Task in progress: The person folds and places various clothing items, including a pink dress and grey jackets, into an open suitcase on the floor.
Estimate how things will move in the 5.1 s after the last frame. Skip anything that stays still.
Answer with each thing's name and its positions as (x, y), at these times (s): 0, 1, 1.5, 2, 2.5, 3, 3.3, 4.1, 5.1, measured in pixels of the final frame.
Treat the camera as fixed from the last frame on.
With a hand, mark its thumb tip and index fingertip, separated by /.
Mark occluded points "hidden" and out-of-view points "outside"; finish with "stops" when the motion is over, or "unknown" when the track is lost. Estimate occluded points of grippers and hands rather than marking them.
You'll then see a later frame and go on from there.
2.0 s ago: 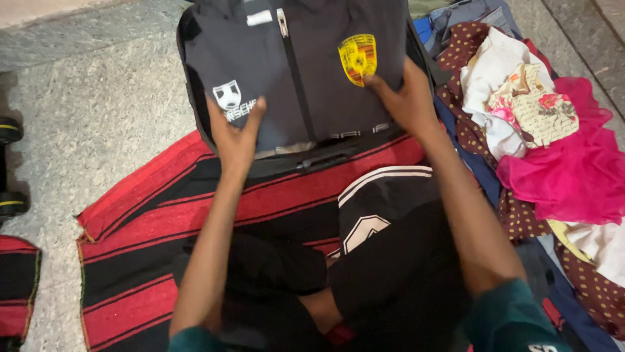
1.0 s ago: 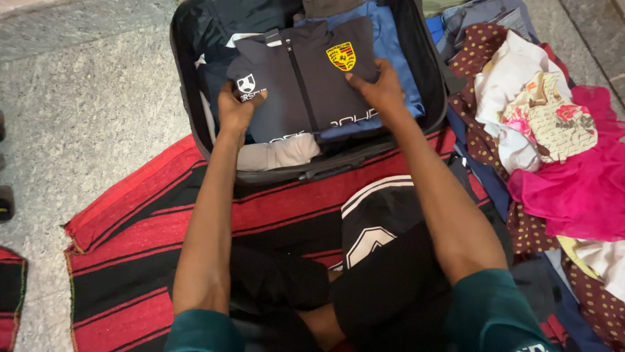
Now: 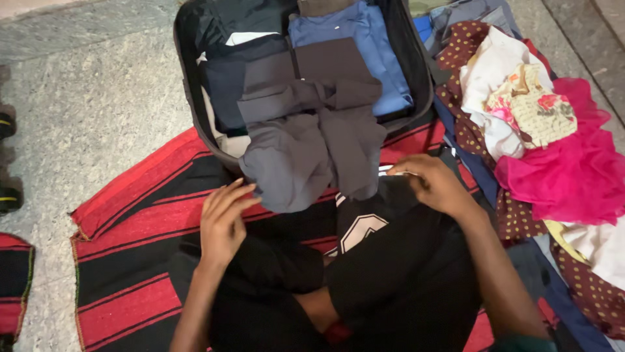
dark grey Porsche zip jacket: (309, 122) (312, 136) (320, 155) (316, 143) (313, 140) (317, 134) (317, 133) (306, 105) (315, 142)
left hand: (237, 209)/(255, 197) (278, 197)/(272, 184) (292, 224)/(284, 206) (286, 217)/(259, 200) (252, 184)/(244, 173) (273, 132)/(250, 91) (262, 131)/(261, 113) (246, 183)/(216, 169) (284, 251)/(279, 241)
right hand: (416, 183)/(391, 172) (366, 173)/(365, 166) (378, 195)/(376, 183) (375, 206)/(388, 169) (391, 147)/(396, 131) (366, 111)/(359, 73) (373, 109)/(370, 95) (387, 142)/(399, 132) (386, 226)/(387, 209)

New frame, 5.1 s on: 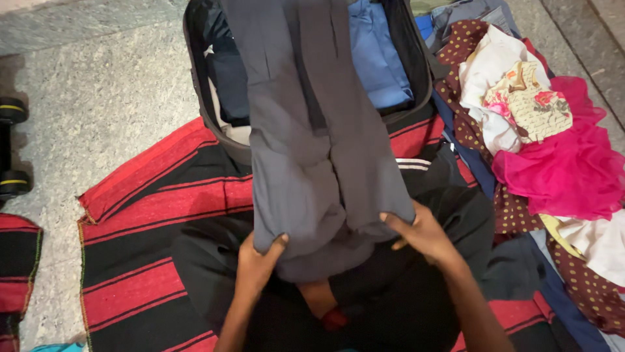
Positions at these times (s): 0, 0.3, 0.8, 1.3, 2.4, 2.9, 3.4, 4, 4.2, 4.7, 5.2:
dark grey Porsche zip jacket: (317, 132) (320, 150) (322, 159) (322, 154) (321, 151) (320, 146) (320, 144) (293, 148) (295, 152) (297, 151) (305, 152)
left hand: (285, 237)/(280, 228) (289, 270)/(272, 259) (297, 280)/(266, 259) (324, 269)/(297, 235) (314, 179)/(309, 178) (298, 77)/(276, 70) (283, 73)/(275, 64) (184, 77)/(187, 56) (186, 84)/(189, 64) (248, 62)/(247, 56) (311, 72)/(296, 77)
right hand: (384, 216)/(387, 201) (381, 251)/(400, 230) (385, 264)/(411, 238) (364, 258)/(378, 235) (329, 235)/(341, 208) (311, 228)/(336, 216) (313, 229)/(323, 212) (244, 274)/(237, 254) (229, 309)/(220, 268) (316, 255)/(322, 229) (349, 258)/(353, 233)

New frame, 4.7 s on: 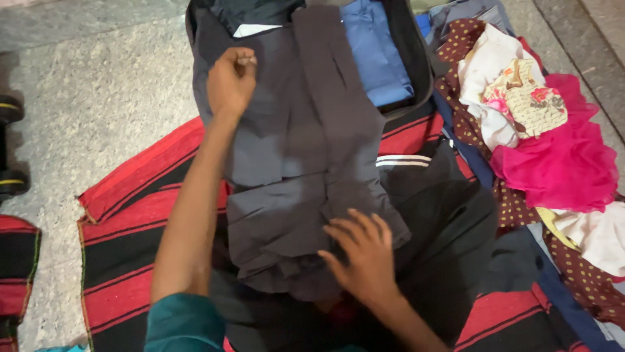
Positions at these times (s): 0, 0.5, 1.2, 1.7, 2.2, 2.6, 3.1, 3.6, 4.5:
dark grey Porsche zip jacket: (303, 152) (308, 151) (341, 138) (341, 138) (352, 137) (334, 150) (327, 155) (324, 152) (320, 157)
left hand: (251, 62)/(249, 56) (312, 72)/(296, 76) (372, 10)/(368, 2) (403, 38)/(402, 26) (363, 157)/(363, 148) (345, 225)/(327, 203) (339, 225)/(321, 210) (280, 205)/(269, 190) (38, 248)/(25, 247)
right hand: (323, 254)/(329, 228) (354, 256)/(358, 232) (472, 244)/(487, 245) (480, 233)/(488, 221) (431, 238)/(438, 228) (370, 242)/(373, 233) (377, 235)/(380, 224) stops

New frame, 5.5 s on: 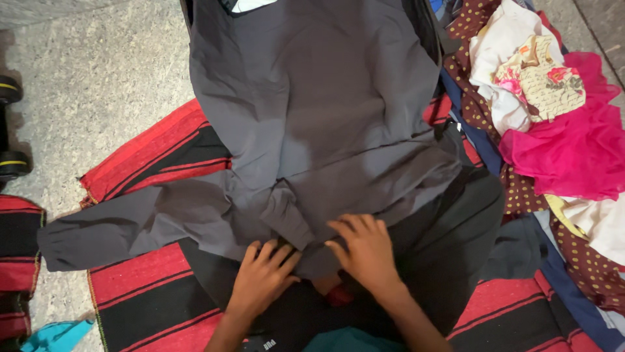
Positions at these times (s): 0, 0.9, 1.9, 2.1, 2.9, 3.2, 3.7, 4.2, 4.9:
dark grey Porsche zip jacket: (317, 147) (307, 150) (316, 154) (315, 154) (318, 148) (318, 149) (330, 153) (323, 160) (336, 202)
left hand: (297, 280)/(298, 253) (396, 295)/(384, 284) (375, 301)/(364, 275) (369, 304)/(361, 277) (324, 272)/(331, 262) (302, 267)/(309, 257) (272, 264)/(278, 227) (252, 249)/(233, 217) (222, 323)/(242, 296)
right hand: (329, 245)/(332, 222) (393, 214)/(386, 202) unknown

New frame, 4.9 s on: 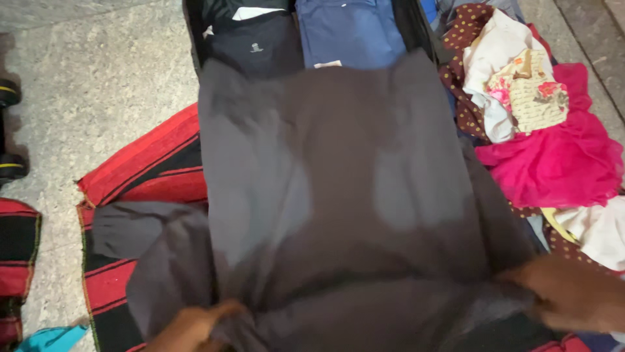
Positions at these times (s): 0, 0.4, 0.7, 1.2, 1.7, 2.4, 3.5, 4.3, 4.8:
dark grey Porsche zip jacket: (337, 205) (324, 277) (337, 250) (306, 106) (310, 111) (299, 122) (310, 155) (320, 183) (326, 199)
left hand: (223, 326)/(243, 299) (196, 326)/(223, 303) (150, 185)/(167, 169) (247, 136)/(236, 139) (277, 188)/(245, 165) (236, 182)/(247, 176) (245, 241)/(218, 210) (235, 314)/(217, 291) (249, 296)/(214, 271)
right hand: (524, 293)/(484, 264) (461, 201)/(453, 181) (464, 129)/(472, 111) (381, 138)/(396, 127) (382, 144)/(400, 137) (371, 175)/(364, 173) (446, 264)/(455, 218) (496, 295)/(491, 281) (495, 229)/(510, 210)

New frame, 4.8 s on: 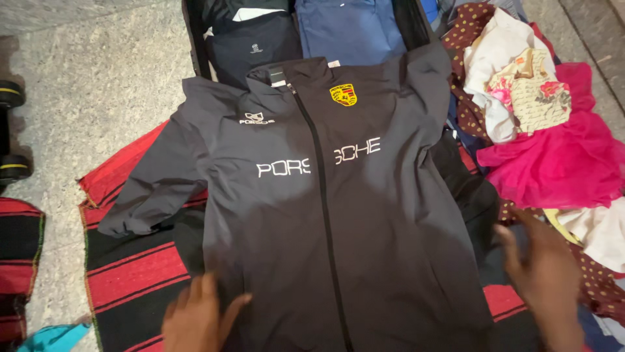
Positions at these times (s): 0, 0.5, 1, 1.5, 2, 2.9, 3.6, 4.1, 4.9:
dark grey Porsche zip jacket: (324, 205) (325, 209) (326, 246) (310, 238) (315, 237) (334, 279) (401, 290) (307, 118) (317, 106)
left hand: (247, 304)/(212, 278) (251, 235)/(239, 216) (290, 277)/(276, 252) (385, 194)/(355, 167) (328, 175)/(316, 164) (358, 322)/(366, 293) (286, 302)/(296, 255) (206, 44)/(172, 17) (326, 209)/(297, 188)
right hand: (496, 236)/(511, 216) (425, 213)/(425, 192) (410, 326)/(395, 311) (337, 350)/(326, 347) (309, 347)/(301, 341) (390, 295)/(374, 278) (443, 131)/(455, 119) (408, 58)/(430, 26) (297, 262)/(282, 245)

